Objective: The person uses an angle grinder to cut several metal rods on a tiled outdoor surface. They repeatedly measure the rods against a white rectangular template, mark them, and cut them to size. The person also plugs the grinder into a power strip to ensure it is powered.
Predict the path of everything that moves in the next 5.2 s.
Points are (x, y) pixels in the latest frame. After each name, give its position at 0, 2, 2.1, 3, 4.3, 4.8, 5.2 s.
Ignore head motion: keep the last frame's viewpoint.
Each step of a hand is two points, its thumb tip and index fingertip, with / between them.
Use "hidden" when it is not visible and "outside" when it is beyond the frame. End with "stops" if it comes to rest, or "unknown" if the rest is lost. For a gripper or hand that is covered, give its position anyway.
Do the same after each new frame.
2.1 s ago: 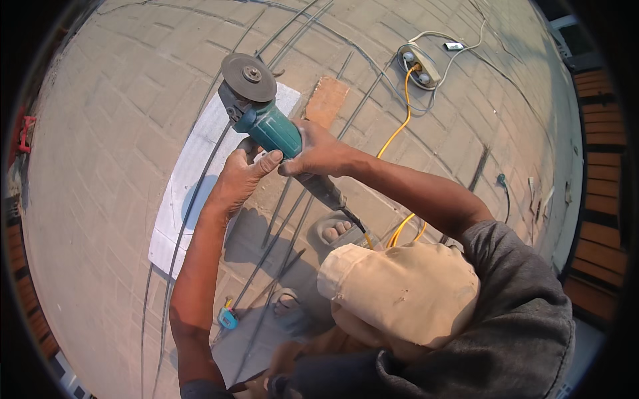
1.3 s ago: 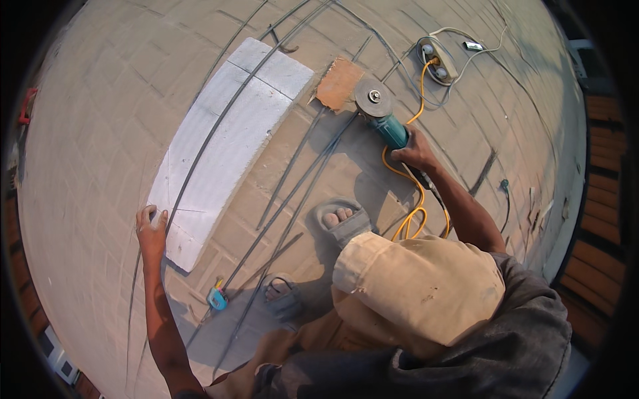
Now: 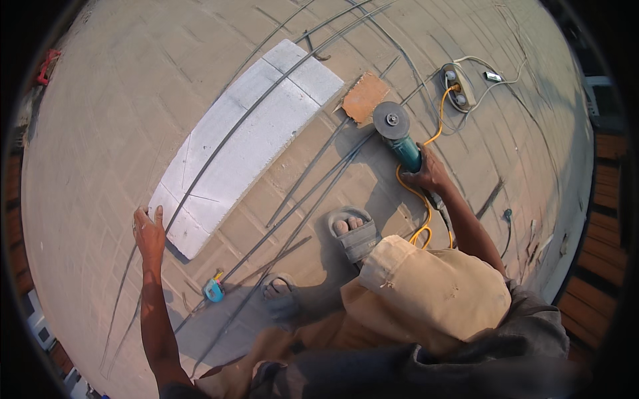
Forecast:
long metal rod: (178, 211) (52, 216) (54, 217) (168, 228) (171, 210) stops
short metal rod: (341, 14) outside outside outside (367, 21) (338, 35) (329, 41)
long metal rod: hidden (138, 226) (138, 226) (138, 226) (175, 160) (217, 143) (230, 117)
left hand: (158, 209)/(146, 209) (62, 255)/(68, 264) (65, 253)/(71, 263) (173, 238)/(169, 248) (131, 230)/(130, 228) (140, 227)/(138, 221) (204, 117)/(195, 102)
right hand: (405, 170)/(419, 142) (341, 22)/(345, 17) (383, 4)/outside outside (363, 20)/(355, 12) (355, 26)/(346, 25) (341, 35)/(339, 33)

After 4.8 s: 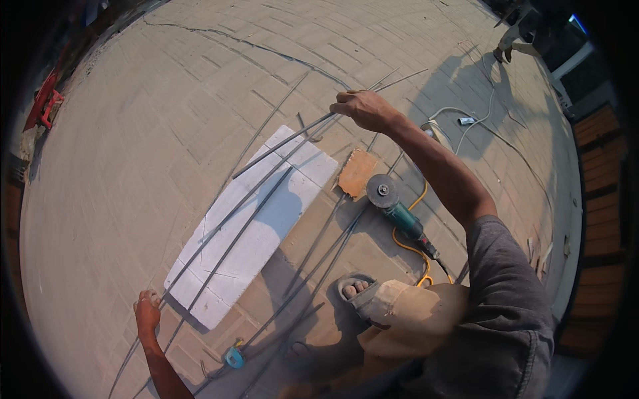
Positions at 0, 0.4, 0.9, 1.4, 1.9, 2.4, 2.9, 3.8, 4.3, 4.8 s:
short metal rod: (327, 117) (318, 120) (326, 117) (328, 122) (330, 121) (336, 118) (335, 118) hidden hidden (331, 84)
left hand: (155, 297)/(153, 292) (220, 202)/(210, 187) (295, 151)/(289, 144) (289, 150)/(289, 151) (262, 149)/(259, 150) (268, 171)/(260, 172) (268, 173)/(265, 175) (265, 168)/(257, 171) (268, 166)/(258, 171) (273, 169)/(265, 172)
right hand: (342, 110)/(335, 109) (330, 115)/(328, 113) (336, 111)/(335, 110) (337, 114)/(336, 113) (340, 110)/(334, 110) (345, 107)/(337, 106) (343, 106)/(336, 107) (324, 217)/(324, 214) (302, 243)/(298, 240) (300, 242)/(298, 240)

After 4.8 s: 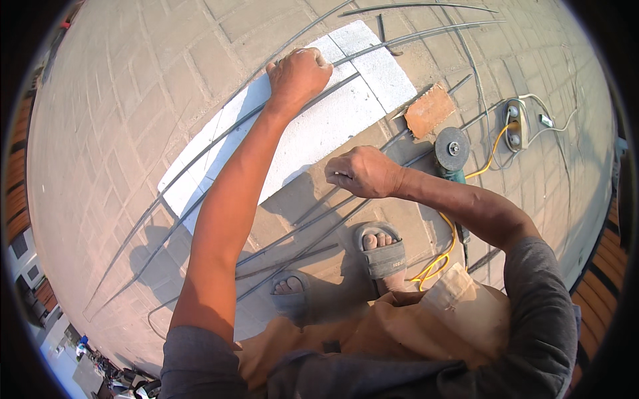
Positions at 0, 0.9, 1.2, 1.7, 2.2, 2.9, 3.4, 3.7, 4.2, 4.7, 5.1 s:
left hand: (332, 68)/(319, 69) (326, 71)/(314, 67) (329, 71)/(315, 67) (327, 71)/(316, 66) (317, 66)/(304, 62) (294, 63)/(287, 59) (303, 62)/(296, 51) (298, 65)/(285, 64) (301, 63)/(287, 61) (296, 70)/(285, 71) (286, 70)/(278, 70)
right hand: (338, 169)/(336, 165) (337, 58)/(338, 59) (340, 58)/(339, 58) (344, 66)/(345, 65) (320, 63)/(323, 62) (299, 42)/(298, 38) (356, 93)/(355, 87) (448, 171)/(448, 167) (498, 209)/(495, 209) (517, 128)/(520, 125) (505, 135)/(505, 131)

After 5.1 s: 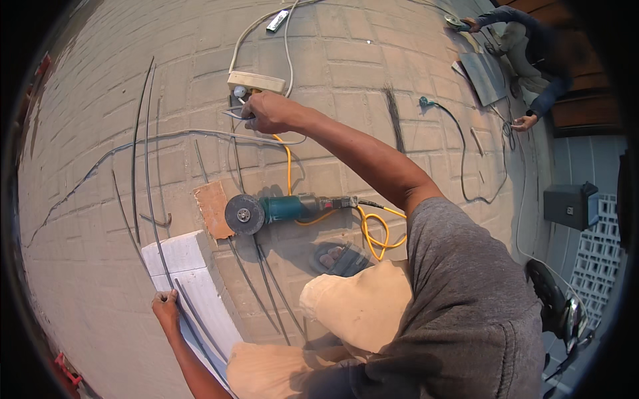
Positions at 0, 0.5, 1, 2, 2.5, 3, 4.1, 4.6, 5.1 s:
beige power strip: (256, 85) (259, 84) (263, 81) (288, 73) (364, 91) (385, 107) (355, 93) (359, 95) (360, 102)
yellow cord with plug: (258, 92) (258, 92) (263, 92) (303, 85) (386, 111) (394, 120) (375, 116) (381, 114) (384, 121)
left hand: (174, 289)/(173, 294) (173, 286)/(171, 292) (174, 291)/(173, 297) (267, 69)/(244, 57) (397, 68)/(372, 92) (398, 121)/(374, 110) (371, 97)/(340, 103) (372, 98)/(343, 103) (371, 104)/(342, 105)
right hand: (257, 121)/(258, 113) (279, 84)/(281, 73) (262, 86)/(262, 74) (301, 84)/(294, 73) (373, 108)/(372, 93) (384, 140)/(377, 142) (353, 123)/(354, 123) (355, 118)/(356, 115) (353, 126)/(353, 126)

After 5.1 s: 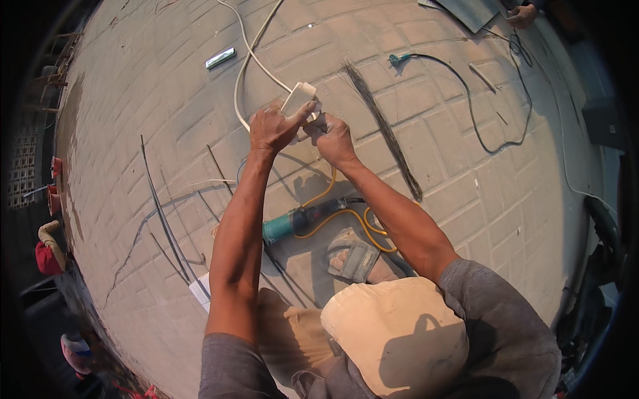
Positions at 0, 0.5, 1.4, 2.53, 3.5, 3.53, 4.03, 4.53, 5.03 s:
beige power strip: (298, 107) (245, 91) (265, 87) (268, 94) (260, 101) (260, 101) (260, 107) (256, 99) (259, 100)
black cord with teal plug: (396, 60) (396, 60) (291, 98) (275, 93) (266, 102) (266, 102) (267, 110) (264, 103) (267, 103)
left hand: (308, 102)/(291, 112) (261, 77)/(250, 95) (241, 68)/(274, 80) (245, 68)/(275, 86) (234, 75)/(269, 86) (234, 75)/(269, 86) (235, 82)/(268, 92) (229, 74)/(266, 80) (235, 75)/(270, 82)
right hand: (308, 129)/(310, 128) (348, 113)/(352, 116) (308, 101)/(314, 99) (288, 101)/(297, 99) (281, 112)/(291, 109) (281, 111)/(291, 108) (279, 121)/(289, 119) (276, 116)/(287, 113) (277, 111)/(285, 108)

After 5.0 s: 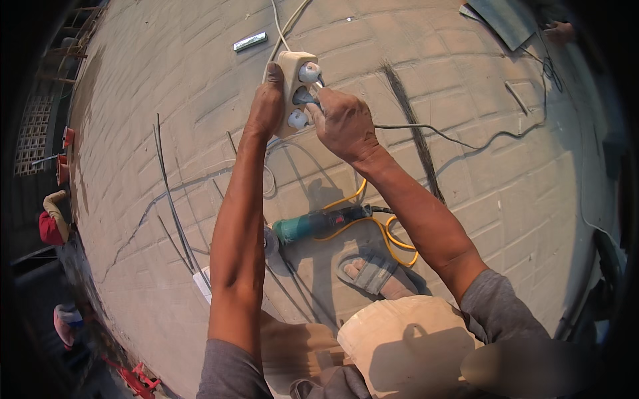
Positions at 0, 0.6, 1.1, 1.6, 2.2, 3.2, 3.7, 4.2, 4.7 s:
beige power strip: (297, 93) (300, 90) (345, 34) (361, 30) (342, 41) stops
black cord with teal plug: (304, 97) (315, 96) (369, 30) (383, 20) hidden hidden hidden hidden hidden
left hand: (272, 62)/(307, 75) (289, 62)/(311, 91) (207, 201)/(196, 190) (214, 327)/(209, 326) (216, 204)/(208, 194) (220, 185)/(203, 182) (219, 180)/(203, 179) (212, 180)/(207, 176) (263, 342)/(265, 342)
right hand: (313, 107)/(323, 105) (321, 104)/(328, 101) (368, 30)/(368, 29) (384, 20)/(384, 16) (201, 76)/(200, 74) (149, 140)/(151, 142) (133, 158)/(137, 157) (194, 170)/(192, 160) (275, 279)/(274, 278)

